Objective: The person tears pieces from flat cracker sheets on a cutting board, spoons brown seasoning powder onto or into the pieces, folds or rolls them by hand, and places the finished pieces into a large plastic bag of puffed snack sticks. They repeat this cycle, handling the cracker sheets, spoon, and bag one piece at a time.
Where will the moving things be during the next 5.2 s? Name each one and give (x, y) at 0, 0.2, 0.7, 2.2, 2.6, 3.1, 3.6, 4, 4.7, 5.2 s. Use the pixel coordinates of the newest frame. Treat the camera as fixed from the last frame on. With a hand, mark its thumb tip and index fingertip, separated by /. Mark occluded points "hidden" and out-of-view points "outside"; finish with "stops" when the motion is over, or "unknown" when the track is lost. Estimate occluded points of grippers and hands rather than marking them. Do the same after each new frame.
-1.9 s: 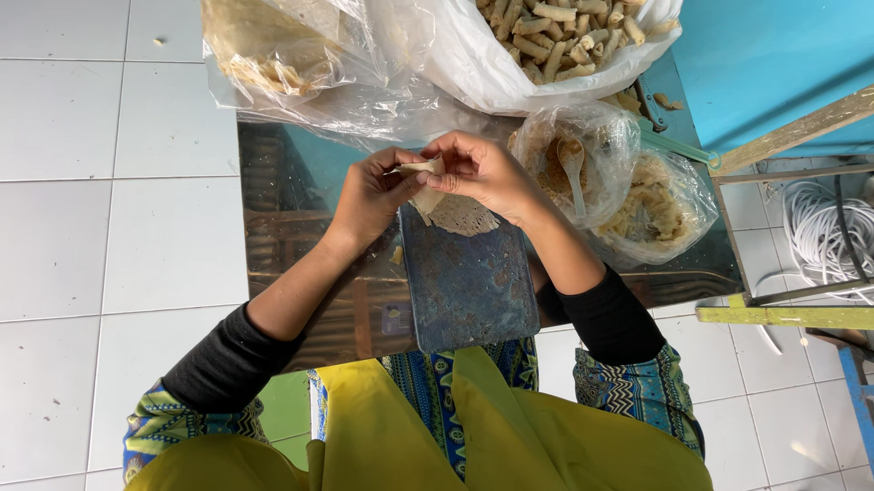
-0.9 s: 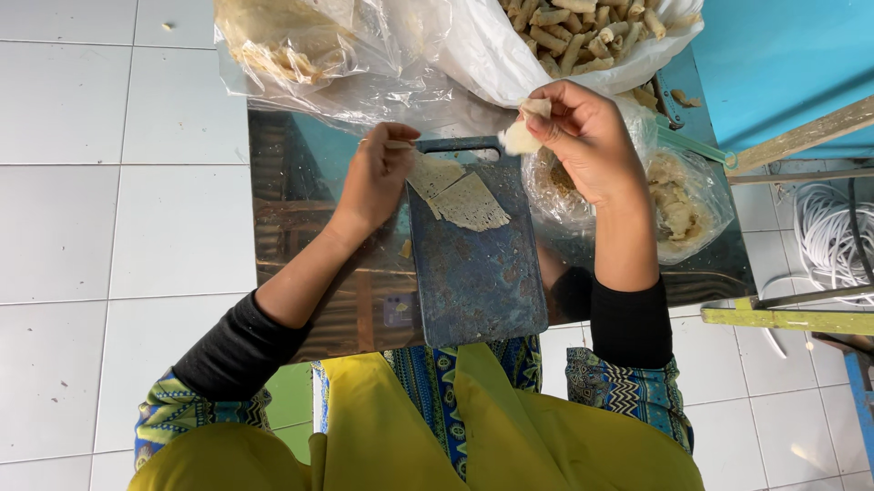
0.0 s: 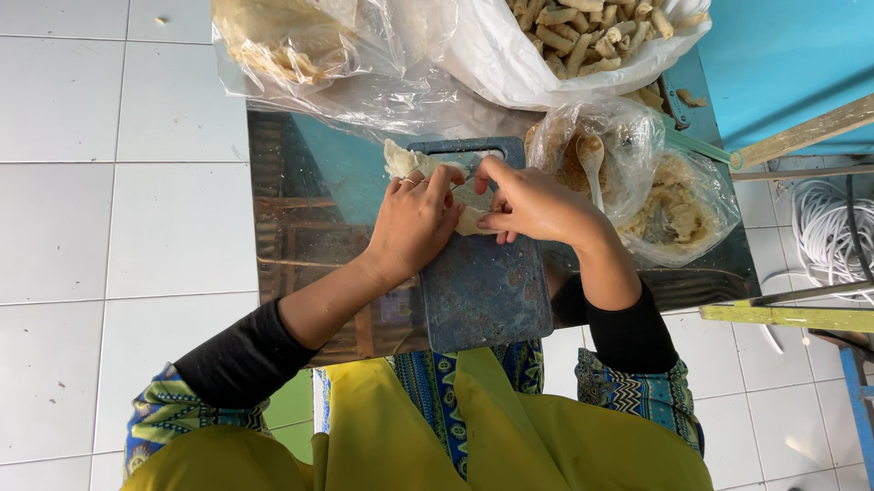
triangular lacy cracker sheet: (472, 211) (473, 210) (475, 207) (491, 217) (493, 218) (494, 220) (486, 220) (475, 222) stops
left hand: (460, 206)/(456, 181) (460, 206)/(456, 181) (463, 209)/(444, 197) (470, 228)/(460, 193) (474, 233)/(464, 193) (476, 234)/(464, 197) (470, 232)/(461, 196) (465, 232)/(454, 196) stops
right hand: (478, 224)/(486, 194) (479, 226)/(489, 194) (486, 228)/(509, 200) (649, 188)/(669, 183) (684, 244)/(657, 215) (694, 237)/(664, 231) (537, 241)/(515, 227) (502, 219)/(488, 209) (513, 224)/(467, 195) (532, 225)/(480, 202)

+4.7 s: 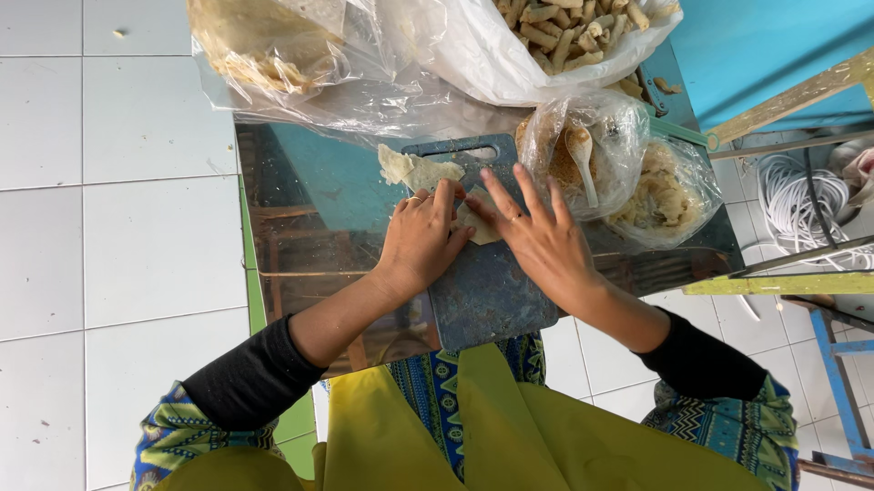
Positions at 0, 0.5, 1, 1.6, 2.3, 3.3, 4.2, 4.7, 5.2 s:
white plastic spoon: (582, 157) (582, 157) (582, 157) (582, 159) (587, 173) (511, 224) (575, 168) stops
left hand: (470, 231)/(456, 196) (473, 232)/(459, 200) (472, 234)/(458, 202) (475, 235)/(462, 203) (477, 233)/(463, 201) (467, 235)/(462, 192) (465, 242)/(467, 222) (465, 238)/(465, 231) (469, 219)/(465, 207)
right hand: (516, 220)/(470, 195) (534, 220)/(483, 201) (529, 221)/(511, 224) (608, 192)/(612, 180) (630, 192)/(630, 185) (566, 247)/(562, 238) (508, 227)/(526, 217) (497, 230)/(497, 220) (481, 215)/(494, 195)

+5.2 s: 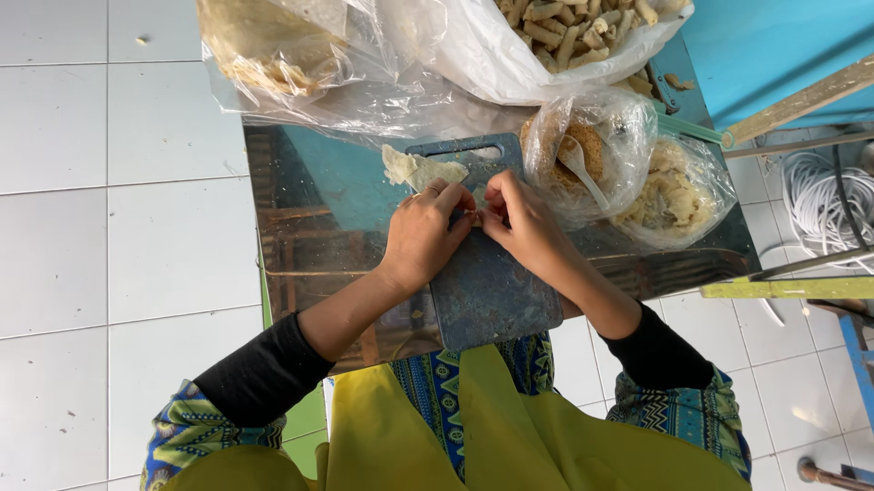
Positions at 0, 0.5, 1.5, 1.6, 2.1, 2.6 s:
triangular lacy cracker sheet: (478, 214) (482, 202) (481, 205) (473, 203) (488, 191) (489, 177)
ragged cracker sheet piece: (421, 170) (421, 170) (421, 170) (415, 171) (431, 186) (432, 169)
left hand: (469, 219)/(465, 207) (473, 216)/(466, 212) (471, 192)/(454, 172) (464, 183)/(449, 163) (446, 185)/(431, 162) (470, 209)/(472, 149)
right hand: (482, 215)/(494, 195) (488, 217)/(495, 210) (497, 209)/(491, 198) (504, 229)/(487, 202) (501, 203)/(484, 163) (505, 178)/(507, 158)

